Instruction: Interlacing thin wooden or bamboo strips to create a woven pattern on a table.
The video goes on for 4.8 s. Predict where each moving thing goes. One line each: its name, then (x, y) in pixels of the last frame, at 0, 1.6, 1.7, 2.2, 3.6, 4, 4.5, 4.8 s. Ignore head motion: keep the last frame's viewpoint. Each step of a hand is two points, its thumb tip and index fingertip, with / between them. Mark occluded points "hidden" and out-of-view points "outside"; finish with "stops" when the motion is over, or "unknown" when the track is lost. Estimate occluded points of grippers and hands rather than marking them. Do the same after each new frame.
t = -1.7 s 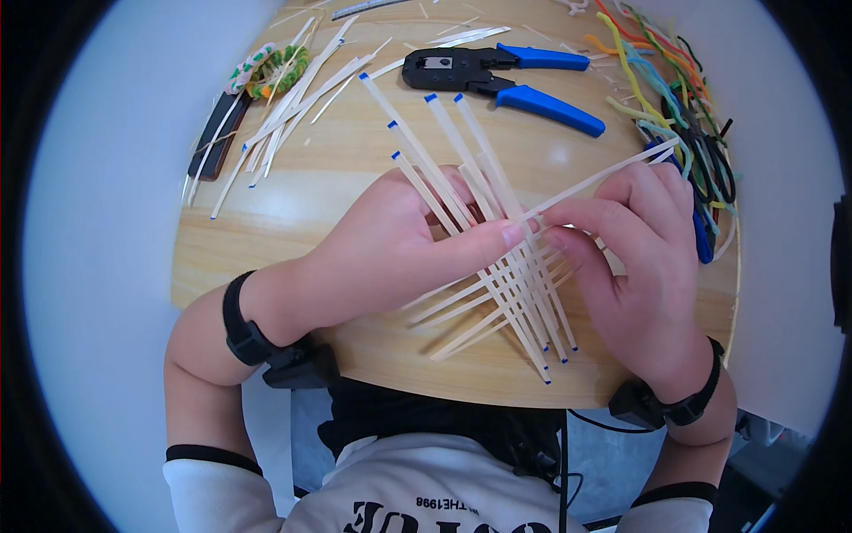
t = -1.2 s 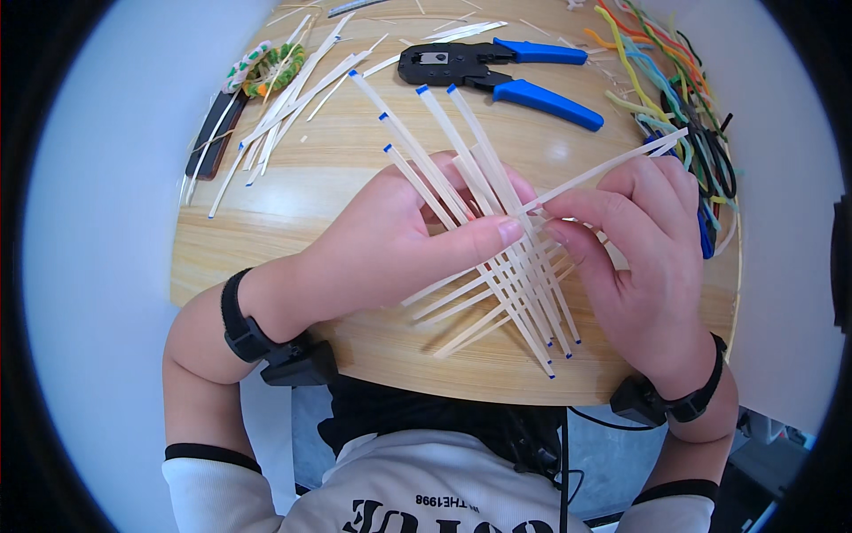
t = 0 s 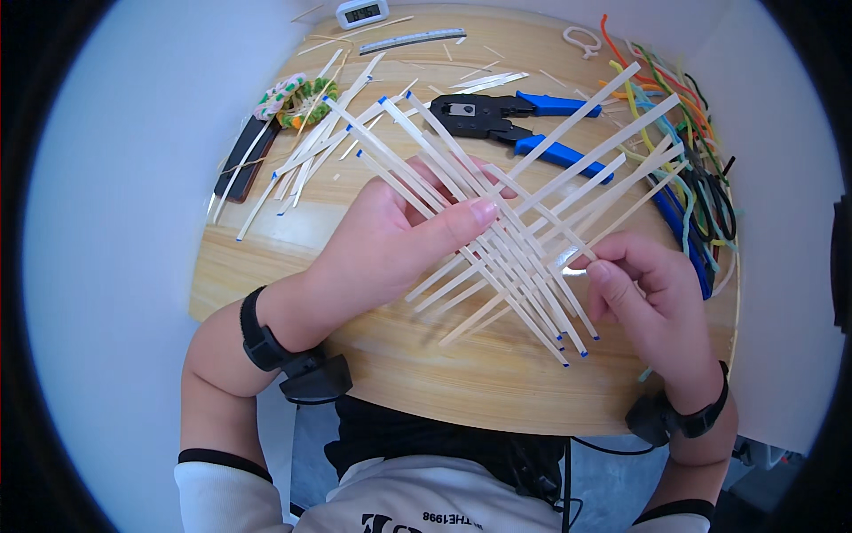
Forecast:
woven bamboo strip lattice: (503, 248) (500, 259) (497, 266) (499, 273) (508, 272) stops
thin bamboo strip: (546, 215) (543, 234) (541, 245) (533, 272) (537, 275) stops
left hand: (491, 212)/(496, 184) (501, 218)/(507, 201) (500, 228)/(508, 208) (448, 279)/(448, 171) (467, 321)/(475, 233) (463, 316)/(478, 236) (453, 314)/(474, 248) (453, 316)/(475, 255)
right hand: (589, 271)/(573, 269) (561, 313)/(562, 318) (554, 324)/(559, 328) (590, 286)/(588, 231) (545, 312)/(542, 225) (549, 313)/(545, 232) (547, 312)/(546, 237) (547, 311)/(547, 240)

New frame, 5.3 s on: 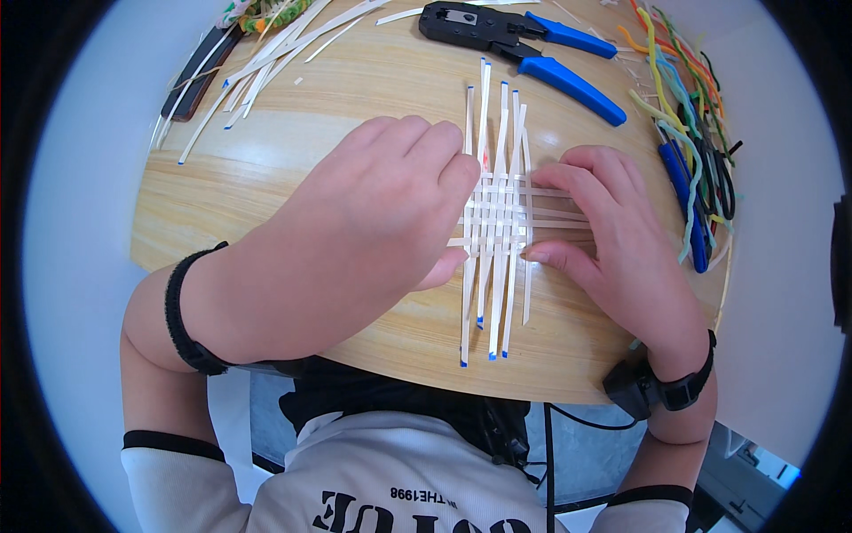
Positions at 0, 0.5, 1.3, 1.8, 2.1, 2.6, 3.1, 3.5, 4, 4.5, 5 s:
woven bamboo strip lattice: (495, 213) (495, 213) (501, 212) (499, 214) (498, 216) (503, 282) stops
thin bamboo strip: (528, 223) (528, 223) (534, 222) (531, 221) (530, 221) (539, 308) stops
small woven basket with green and orange rim: (276, 9) (276, 9) (284, 6) outside outside (554, 232) (552, 216) (559, 193) (551, 209) (553, 227) (554, 201)
left hand: (426, 257)/(459, 184) (425, 255)/(457, 184) (251, 15)/(265, 1) (269, 28)/(278, 15) outside (531, 172)/(523, 172) (512, 207)/(524, 185) (506, 193)/(527, 164) (491, 256)/(550, 221) (519, 242)/(559, 205) (500, 242)/(553, 194)

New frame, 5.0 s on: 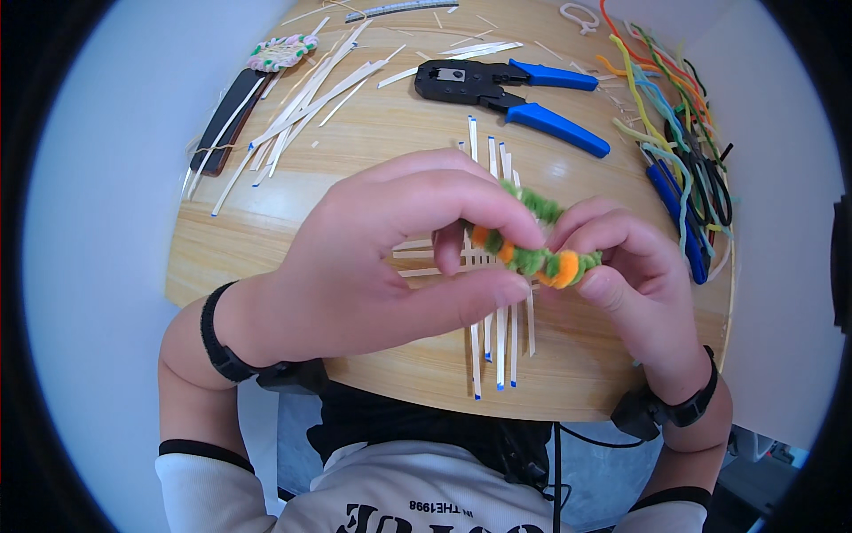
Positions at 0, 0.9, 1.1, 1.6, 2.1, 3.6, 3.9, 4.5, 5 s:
thin bamboo strip: (530, 304) (530, 304) (530, 304) (530, 304) (530, 304) (521, 257) stops
small woven basket with green and orange rim: (537, 240) (550, 223) (560, 223) (565, 225) (312, 3) (296, 76) stops
left hand: (488, 280)/(527, 236) (480, 296)/(496, 288) (473, 292)/(488, 293) (468, 294)/(481, 301) (303, 41)/(284, 36) (433, 294)/(449, 226) (429, 291)/(449, 227) (425, 289)/(448, 218) (439, 296)/(458, 213)
right hand: (575, 284)/(560, 253) (548, 330)/(557, 283) (547, 331)/(561, 288) (550, 330)/(564, 297) (576, 261)/(573, 215) (546, 285)/(539, 218) (546, 283)/(542, 219) (554, 295)/(549, 231) (545, 292)/(544, 245)

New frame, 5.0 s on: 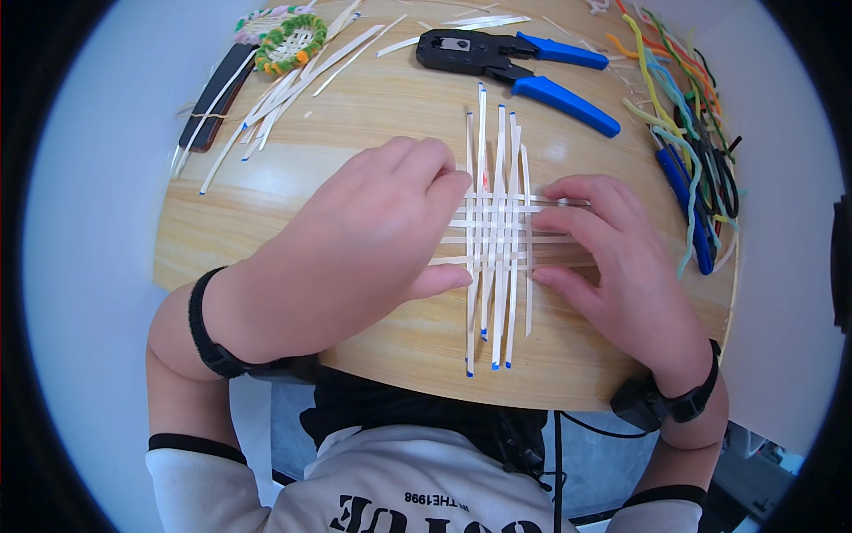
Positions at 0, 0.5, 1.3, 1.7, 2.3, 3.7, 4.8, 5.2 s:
left hand: (438, 275)/(461, 187) (444, 278)/(459, 187) (451, 281)/(484, 177) (452, 283)/(484, 181) (455, 284)/(481, 180) (458, 262)/(474, 176) (453, 257)/(478, 181) (453, 255)/(479, 186)
right hand: (550, 274)/(550, 225) (541, 278)/(539, 225) (537, 287)/(541, 224) (524, 284)/(536, 221) (528, 281)/(528, 224) (540, 279)/(549, 143) (552, 272)/(568, 204) (554, 272)/(564, 206)

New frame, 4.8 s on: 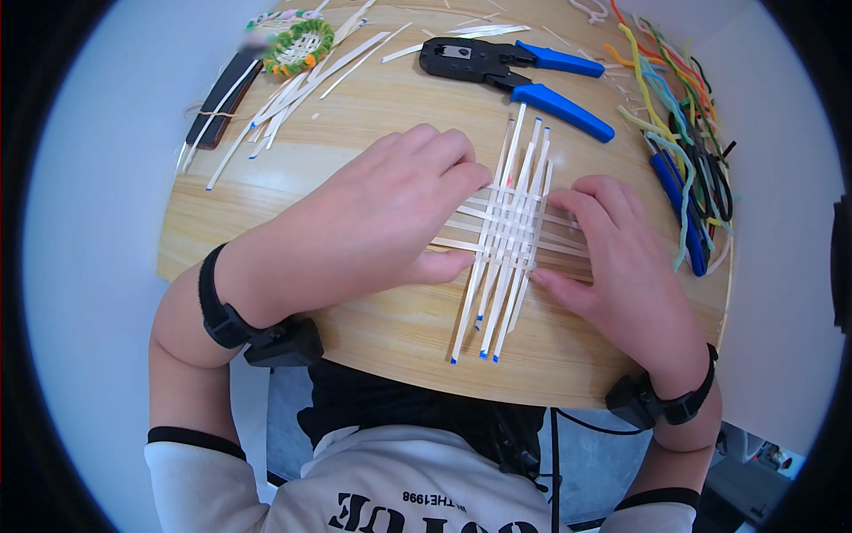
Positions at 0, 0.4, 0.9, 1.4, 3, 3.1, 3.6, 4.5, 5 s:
woven bamboo strip lattice: (509, 229) (510, 230) (505, 236) (505, 227) (512, 205) stops
thin bamboo strip: (537, 240) (537, 242) (527, 248) (524, 243) (537, 212) stops
left hand: (451, 255)/(476, 183) (451, 254)/(477, 188) (454, 264)/(480, 200) (450, 260)/(474, 190) (452, 223)/(477, 163) (448, 223)/(478, 164) (437, 222)/(474, 156) (474, 428)/(484, 402) (491, 418)/(498, 402)
right hand: (548, 272)/(563, 206) (550, 273)/(559, 208) (536, 275)/(550, 217) (536, 275)/(543, 209) (552, 250)/(563, 198) (552, 235)/(561, 183) (590, 252)/(608, 186) (514, 421)/(512, 409) (507, 440)/(505, 425)

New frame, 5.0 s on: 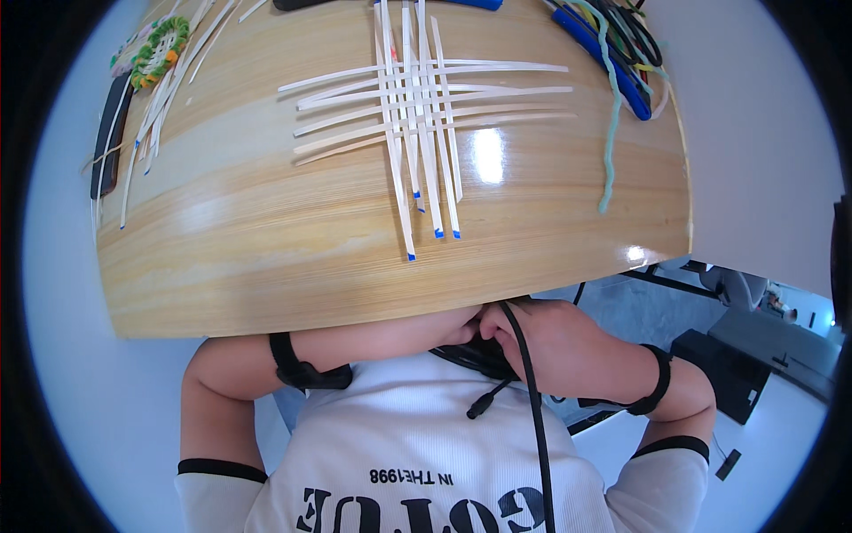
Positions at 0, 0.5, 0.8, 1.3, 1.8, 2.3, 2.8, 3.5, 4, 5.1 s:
woven bamboo strip lattice: (414, 99) (414, 99) (414, 99) (427, 114) (424, 114) (436, 111) (439, 107) stops
thin bamboo strip: (447, 104) (447, 104) (447, 104) (457, 121) (460, 125) (470, 120) (475, 115) stops
left hand: (478, 330)/(479, 311) (460, 336)/(454, 324) (409, 365)/(431, 329) (391, 210)/(396, 169) (375, 166)/(374, 47) (380, 154)/(382, 61) (383, 144)/(380, 68) (381, 141)/(377, 72) (378, 139)/(368, 85) (381, 134)/(376, 79)
right hand: (503, 347)/(495, 333) (526, 368)/(512, 362) (576, 372)/(558, 353) (516, 163)/(499, 136) (503, 91)/(492, 36) (484, 154)/(463, 62) (485, 132)/(466, 64) (480, 130)/(466, 64) (485, 128)/(476, 67) (480, 125)/(477, 77)

